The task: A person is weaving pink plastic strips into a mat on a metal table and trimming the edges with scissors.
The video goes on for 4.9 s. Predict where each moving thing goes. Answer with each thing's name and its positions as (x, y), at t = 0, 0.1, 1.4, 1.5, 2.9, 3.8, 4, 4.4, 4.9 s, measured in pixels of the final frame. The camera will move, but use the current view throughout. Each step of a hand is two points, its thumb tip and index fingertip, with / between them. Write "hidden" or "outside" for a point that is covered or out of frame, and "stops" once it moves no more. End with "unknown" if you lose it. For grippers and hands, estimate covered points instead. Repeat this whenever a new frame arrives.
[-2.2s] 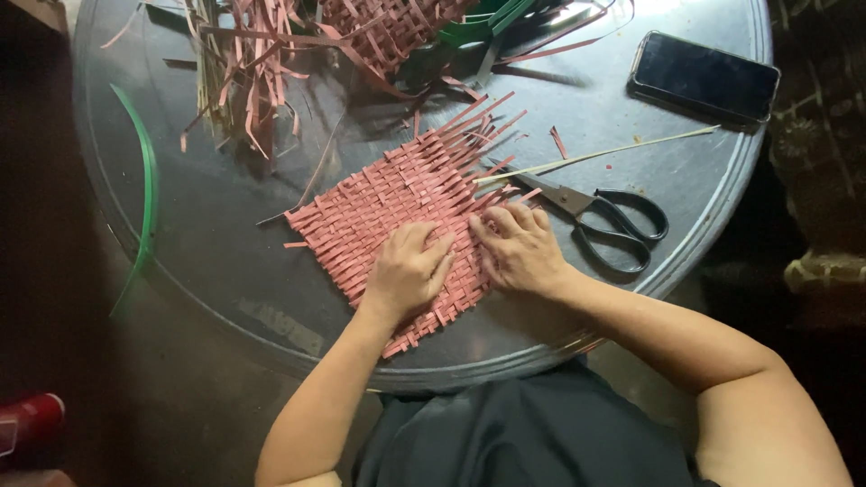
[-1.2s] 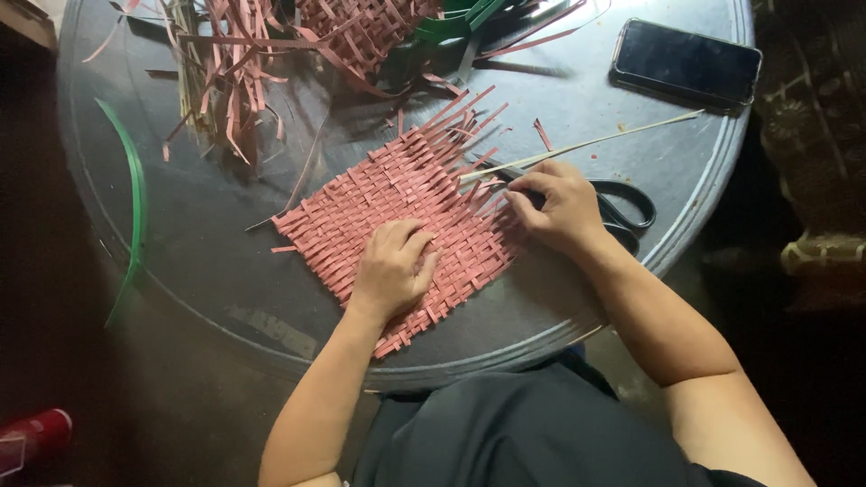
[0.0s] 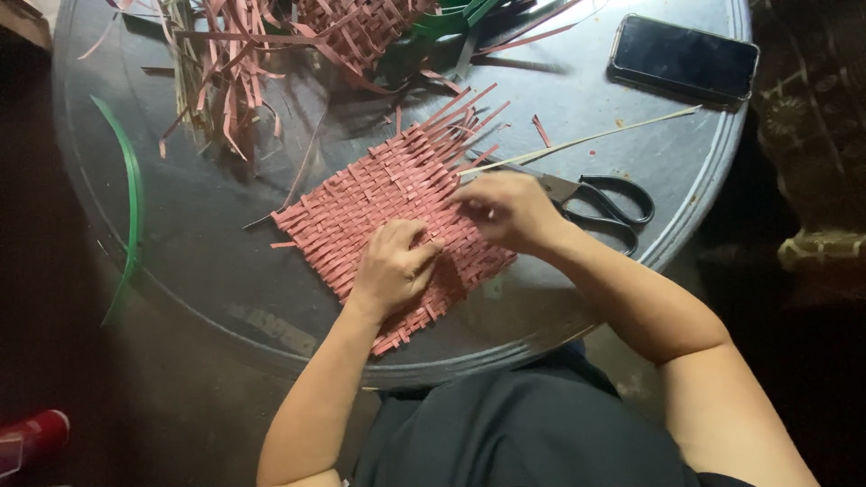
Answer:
black-handled scissors: (574, 195) (574, 195) (574, 195) (574, 195) (574, 195) (574, 195) (574, 195) (581, 199) (583, 221)
left hand: (440, 256)/(437, 249) (440, 256)/(435, 251) (441, 255)/(440, 248) (441, 255)/(440, 248) (454, 190)/(459, 189) (447, 189)/(455, 195) (429, 182)/(436, 189) (466, 194)/(466, 182) (445, 184)/(456, 185)
right hand: (461, 209)/(454, 206) (450, 228)/(446, 228) (454, 227)/(465, 230) (452, 228)/(463, 233) (461, 192)/(459, 197) (468, 199)/(467, 192) (544, 188)/(557, 172) (597, 221)/(596, 195) (607, 251)/(616, 207)

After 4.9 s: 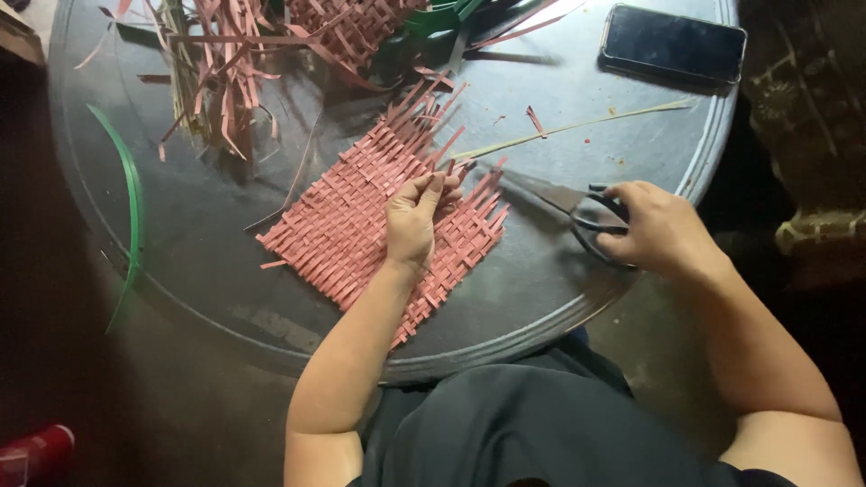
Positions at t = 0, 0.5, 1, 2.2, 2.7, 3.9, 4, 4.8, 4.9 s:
black-handled scissors: (574, 206) (640, 205) (560, 210) (546, 207) (568, 185) (577, 155) stops
left hand: (438, 177)/(450, 178) (445, 181)/(459, 184) (471, 205)/(481, 200) (483, 210)/(488, 199) (482, 208)/(486, 199) (435, 210)/(445, 204) (435, 210)/(445, 204) (430, 254)/(433, 243) (433, 253)/(434, 241)
right hand: (600, 237)/(608, 194) (643, 240)/(665, 191) (570, 235)/(596, 181) (557, 220)/(575, 183) (571, 208)/(595, 169) (456, 202)/(449, 198) (447, 202)/(443, 201) (451, 217)/(459, 217) (452, 216)/(462, 216)

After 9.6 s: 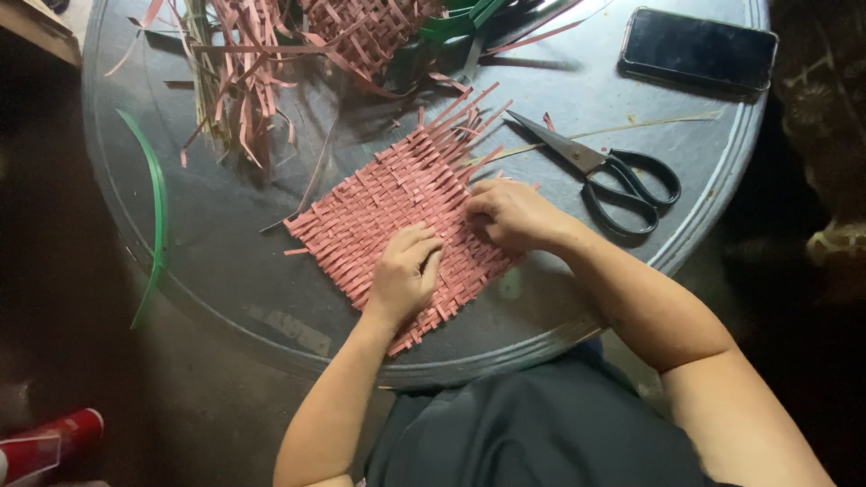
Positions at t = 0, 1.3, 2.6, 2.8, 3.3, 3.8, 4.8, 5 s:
left hand: (443, 252)/(443, 245) (436, 240)/(441, 243) (436, 242)/(431, 247) (435, 240)/(431, 246) (416, 232)/(422, 239) (444, 252)/(440, 244) (437, 249)/(433, 253) (437, 248)/(432, 252)
right hand: (477, 224)/(471, 223) (471, 219)/(470, 213) (478, 214)/(472, 207) (476, 213)/(472, 207) (473, 214)/(473, 206) (477, 218)/(473, 213) (473, 223)/(479, 216) (474, 222)/(482, 211)

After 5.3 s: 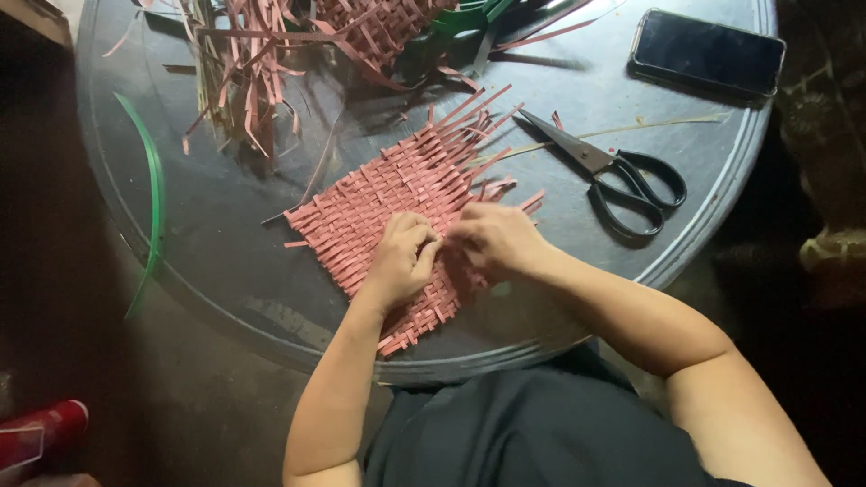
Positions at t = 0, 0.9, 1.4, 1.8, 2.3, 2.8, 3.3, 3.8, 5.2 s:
black-handled scissors: (606, 164) (606, 164) (606, 164) (606, 164) (606, 164) (606, 164) (606, 164) (606, 164) (555, 325)
left hand: (439, 243)/(435, 246) (422, 228)/(423, 224) (432, 235)/(432, 231) (432, 234)/(433, 230) (436, 242)/(438, 240) (437, 236)/(437, 238) (440, 248)/(438, 248) (441, 252)/(438, 243) (435, 238)/(432, 241)
right hand: (461, 242)/(458, 238) (461, 267)/(451, 255) (474, 224)/(462, 212) (472, 218)/(467, 210) (466, 215)/(465, 209) (465, 217)/(464, 212) (486, 195)/(483, 187) (556, 175)/(561, 161) (616, 311)/(557, 371)

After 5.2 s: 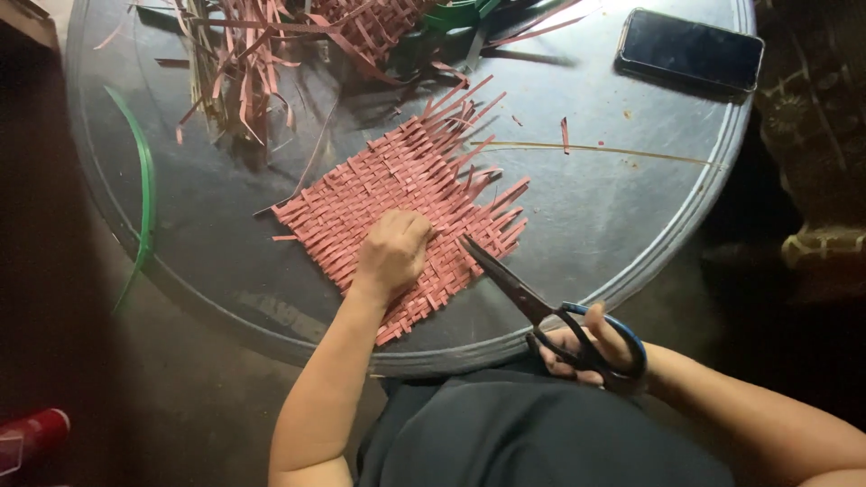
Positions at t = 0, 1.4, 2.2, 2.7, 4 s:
black-handled scissors: (544, 317) (506, 308) (500, 301) (560, 270) (614, 176)
left hand: (428, 233)/(425, 235) (432, 233)/(426, 236) (431, 233)/(426, 235) (412, 221)/(420, 207) (448, 241)/(453, 219)
right hand: (604, 303)/(547, 364) (498, 325)/(512, 356) (492, 314)/(497, 349) (547, 297)/(551, 310) (495, 218)/(481, 197)

